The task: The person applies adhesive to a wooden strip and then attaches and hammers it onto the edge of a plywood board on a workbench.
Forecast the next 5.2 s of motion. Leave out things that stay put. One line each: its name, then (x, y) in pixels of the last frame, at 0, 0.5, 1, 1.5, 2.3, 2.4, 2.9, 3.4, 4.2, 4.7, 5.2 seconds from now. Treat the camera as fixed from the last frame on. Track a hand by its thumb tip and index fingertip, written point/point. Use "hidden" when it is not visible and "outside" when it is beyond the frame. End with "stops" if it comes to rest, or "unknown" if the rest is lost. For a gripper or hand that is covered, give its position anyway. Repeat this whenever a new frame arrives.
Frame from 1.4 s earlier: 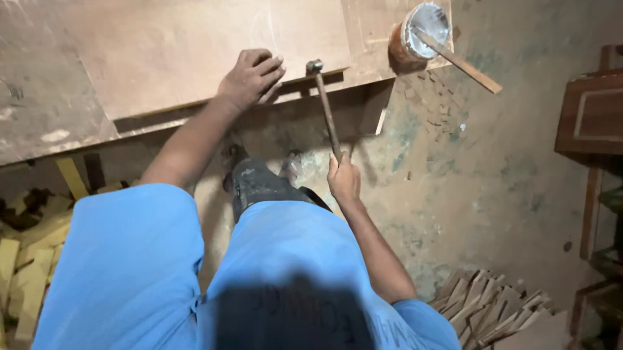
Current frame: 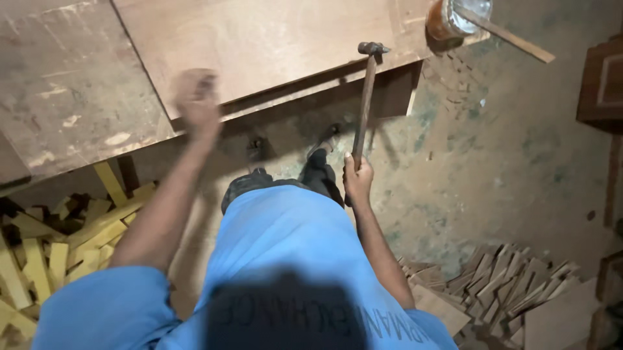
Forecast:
wooden-handled hammer: (366, 102) (362, 112) (348, 112) (343, 111) (342, 113) (337, 117) (349, 133) (333, 134) (337, 114) (337, 112) (344, 119)
left hand: (208, 81)/(212, 72) (303, 69)/(309, 64) (305, 69)/(312, 64) (306, 69)/(312, 64) (308, 71)/(308, 57) (309, 70)/(307, 56) (300, 79)/(300, 69) (293, 83)/(299, 69) (208, 111)/(172, 87) (206, 109)/(179, 91) (206, 111)/(178, 92)
right hand: (348, 155)/(348, 167) (354, 166)/(356, 174) (349, 167)/(353, 174) (347, 166)/(350, 170) (350, 168)/(351, 166) (349, 168)/(351, 166) (353, 176)/(344, 188) (340, 171)/(329, 183) (338, 163)/(342, 165) (337, 161)/(340, 167) (342, 166)/(346, 164)

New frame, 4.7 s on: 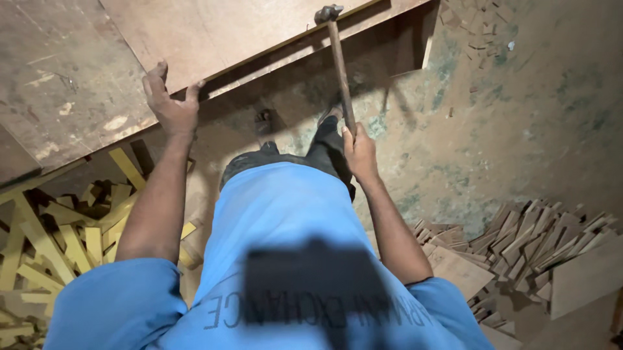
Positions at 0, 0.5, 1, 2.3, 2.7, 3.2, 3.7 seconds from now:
wooden-handled hammer: (341, 70) (348, 77) (333, 74) (327, 87) (333, 78) (337, 67) (313, 87)
left hand: (198, 82)/(165, 63) (198, 84)/(165, 66) (198, 85)/(165, 68) (55, 70)/(53, 64) (102, 49)/(103, 32) (253, 44)/(251, 44) (251, 45)/(252, 46)
right hand: (344, 126)/(349, 132) (350, 131)/(354, 129) (344, 130)/(350, 134) (332, 138)/(334, 148) (339, 134)/(337, 146) (337, 134)/(334, 147) (326, 145)/(332, 149)

